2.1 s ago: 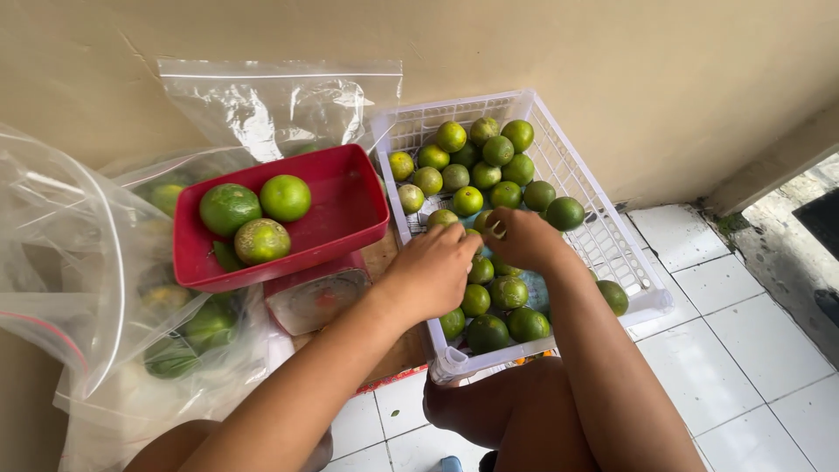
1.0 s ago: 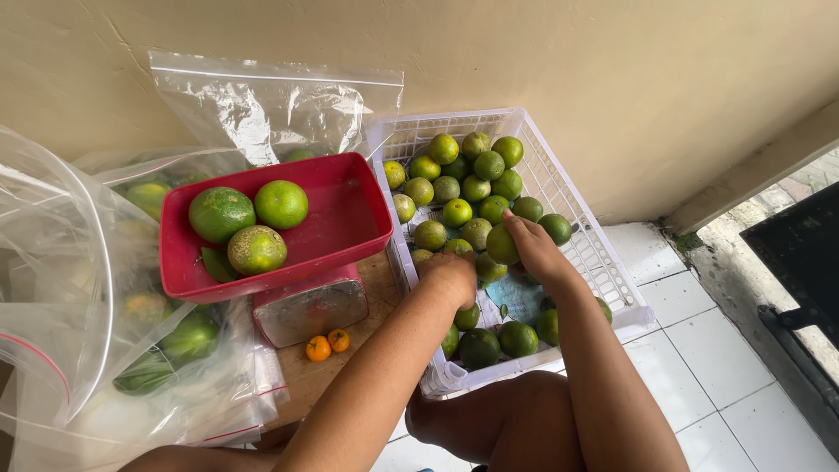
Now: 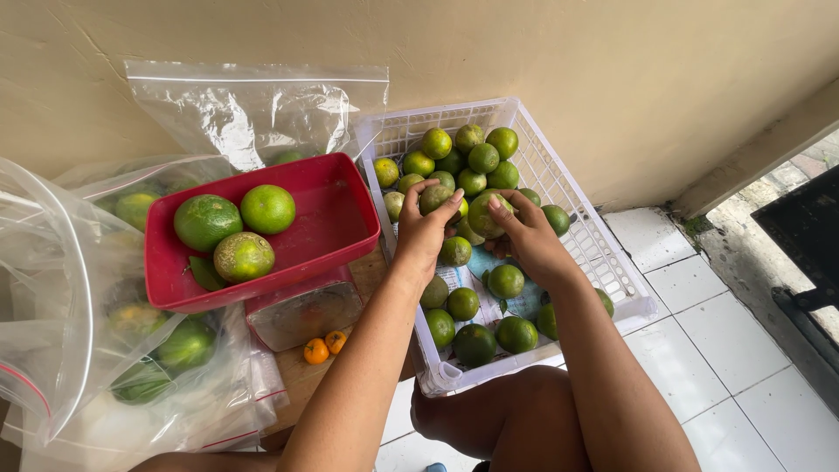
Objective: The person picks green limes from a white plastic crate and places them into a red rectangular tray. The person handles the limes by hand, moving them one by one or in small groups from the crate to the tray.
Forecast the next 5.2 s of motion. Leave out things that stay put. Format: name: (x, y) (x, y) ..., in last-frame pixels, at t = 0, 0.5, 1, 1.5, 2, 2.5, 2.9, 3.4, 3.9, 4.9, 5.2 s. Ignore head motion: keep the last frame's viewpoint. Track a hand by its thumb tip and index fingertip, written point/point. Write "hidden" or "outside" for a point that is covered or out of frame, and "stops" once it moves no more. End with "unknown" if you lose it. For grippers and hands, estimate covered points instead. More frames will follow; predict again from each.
pale scarred green lime: (489, 214) (481, 214) (488, 210) (485, 208) (489, 208) (505, 208) (500, 211) (490, 219) (485, 208) (481, 205) (493, 199)
olive green lime: (435, 199) (437, 205) (442, 208) (445, 206) (436, 206) (430, 198) (441, 215) hidden hidden hidden (425, 236)
left hand: (462, 191)/(437, 181) (464, 197)/(428, 193) (421, 176)/(439, 192) (459, 178)/(444, 195) (429, 180)/(435, 188) (438, 188)/(427, 177) (447, 213)/(433, 200) (464, 202)/(467, 193) (472, 194)/(474, 180) (470, 197)/(478, 173) (493, 216)/(490, 171)
right hand: (491, 199)/(484, 197) (472, 219)/(478, 193) (472, 217)/(486, 184) (483, 203)/(485, 182) (483, 203)/(487, 179) (500, 198)/(508, 180) (489, 206)/(503, 191) (484, 215)/(497, 201) (500, 197)/(503, 211) (504, 191)/(494, 197) (491, 191)/(499, 178)

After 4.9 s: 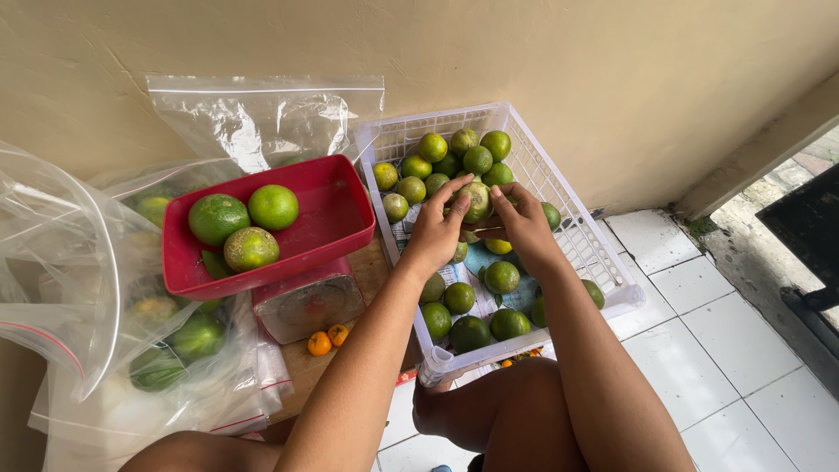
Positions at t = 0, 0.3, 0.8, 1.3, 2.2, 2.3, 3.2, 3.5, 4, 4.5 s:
pale scarred green lime: (472, 202) (483, 195) (374, 164) (296, 232) (279, 240) stops
dull green lime: hidden hidden hidden hidden hidden hidden hidden hidden (456, 222) (463, 265)
left hand: (462, 195)/(469, 172) (481, 210)/(477, 168) (326, 210)/(313, 162) (246, 250)/(238, 204) (227, 247)/(239, 205) (236, 244)/(245, 203) (418, 258)/(448, 211) (439, 235)/(433, 214) (434, 235)/(431, 209) (440, 244)/(435, 211)
right hand: (491, 187)/(484, 194) (479, 186)/(488, 176) (366, 175)/(376, 131) (273, 224)/(284, 209) (263, 232)/(271, 216) (265, 232)/(273, 215) (457, 190)/(452, 175) (460, 233)/(442, 184) (465, 244)/(455, 210) (451, 268)/(469, 262)

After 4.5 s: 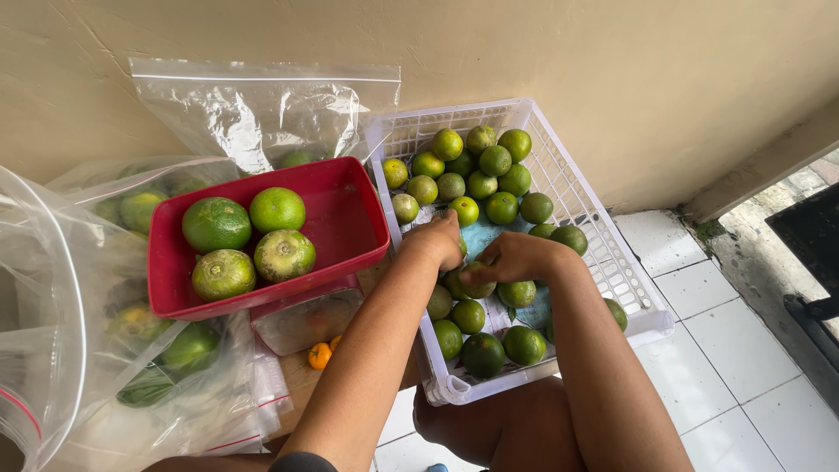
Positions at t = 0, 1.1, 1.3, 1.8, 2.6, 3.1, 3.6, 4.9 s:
olive green lime: hidden (475, 177) (450, 169) (443, 165) (434, 170) (441, 172) (445, 177) (428, 180)
bright yellow-green lime: (463, 211) (463, 211) (463, 211) (463, 216) (464, 224) (484, 183) (498, 182) (480, 229)
dull green lime: (477, 279) (493, 261) stops
left hand: (452, 252)/(446, 215) (467, 168)/(462, 166) (439, 150)/(440, 165) (424, 159)/(446, 171) (448, 162)/(418, 163) (421, 142)/(436, 161) (459, 157)/(441, 166) (446, 176)/(419, 167)
right hand: (465, 283)/(483, 274) (509, 172)/(493, 176) (489, 188)/(470, 183) (470, 224)/(446, 168) (464, 245)/(470, 215) (475, 191)/(483, 159) (481, 180)/(494, 162) (487, 211)/(507, 190)

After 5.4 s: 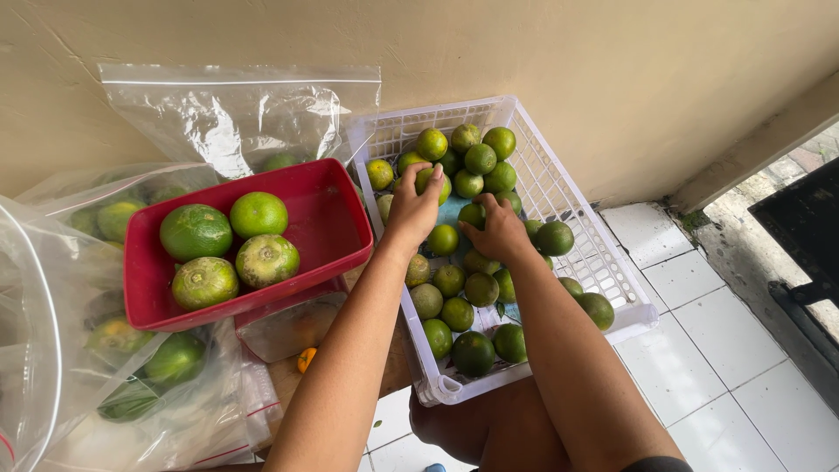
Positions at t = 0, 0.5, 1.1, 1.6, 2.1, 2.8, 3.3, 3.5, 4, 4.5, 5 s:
smooth green lime: (473, 216) (480, 189) (483, 184) (489, 181) (494, 180) (483, 192) (484, 192) (482, 188) stops
olive green lime: (431, 185) (436, 188) (437, 180) (442, 179) (435, 183) hidden hidden hidden (398, 240) stops
left hand: (434, 165)/(428, 166) (449, 162)/(445, 168) (442, 159)/(441, 157) (467, 182)/(444, 157) (460, 181)/(444, 168) (429, 244)/(425, 212) (425, 240)/(415, 224) (430, 235)/(422, 218) (476, 210)/(462, 159) (466, 185)/(472, 147) (476, 188)/(472, 157)
right hand: (462, 221)/(478, 200) (476, 172)/(476, 165) (482, 171)/(487, 155) (477, 174)/(488, 151) (493, 168)/(492, 152) (474, 176)/(477, 168) (470, 180)/(478, 166) (479, 174)/(482, 161) (498, 162)/(479, 151) (503, 167)/(492, 169) (494, 168)/(482, 167)

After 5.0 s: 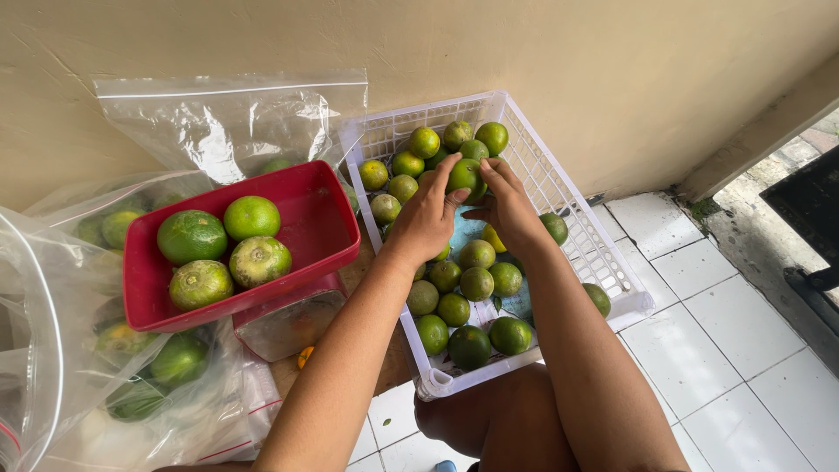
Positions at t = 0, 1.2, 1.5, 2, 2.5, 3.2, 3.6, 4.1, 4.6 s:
smooth green lime: (465, 180) (455, 159) (335, 192) (303, 243) (306, 246) (315, 243) stops
left hand: (463, 183)/(458, 153) (462, 206)/(474, 177) (286, 228)/(301, 212) (266, 249)/(276, 226) (266, 247)/(277, 225) (290, 232)/(296, 204) (442, 267)/(448, 216) (431, 243)/(430, 230) (423, 241)/(421, 233)
right hand: (482, 163)/(472, 162) (476, 151)/(479, 135) (338, 187)/(335, 144) (292, 230)/(293, 225) (291, 227)/(289, 232) (344, 184)/(332, 171) (445, 220)/(433, 199) (464, 259)/(456, 226) (467, 303)/(456, 263)

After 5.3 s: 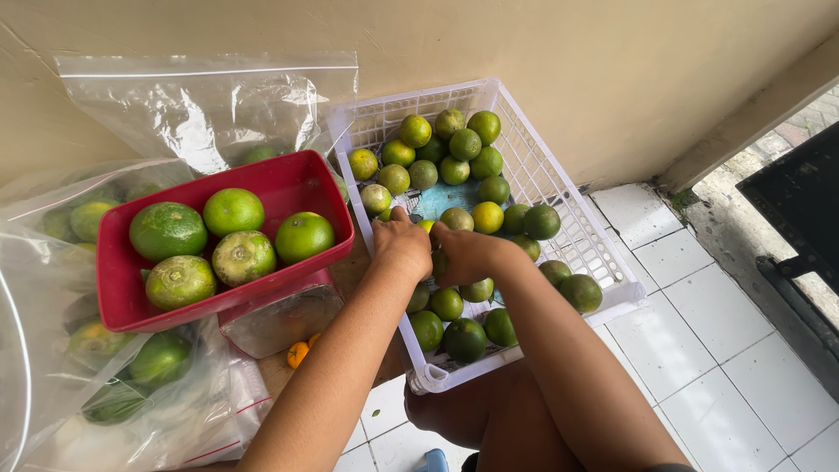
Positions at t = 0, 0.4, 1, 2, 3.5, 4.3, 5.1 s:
small green lime: (439, 261) (469, 210) (477, 183) (466, 252) hidden hidden hidden
dull green lime: (455, 220) (455, 220) (455, 220) (455, 220) (455, 235) (471, 192) (472, 189)
left hand: (414, 253)/(411, 239) (436, 244)/(416, 226) (388, 153)/(423, 168) (442, 241)/(417, 219) (409, 217)/(397, 170) (414, 216)/(389, 189) (410, 213)/(388, 202)
right hand: (435, 287)/(437, 246) (450, 232)/(461, 198) (489, 168)/(467, 159) (457, 242)/(461, 227) (452, 253)/(451, 223) (446, 210)/(467, 180) (450, 188)/(472, 173)

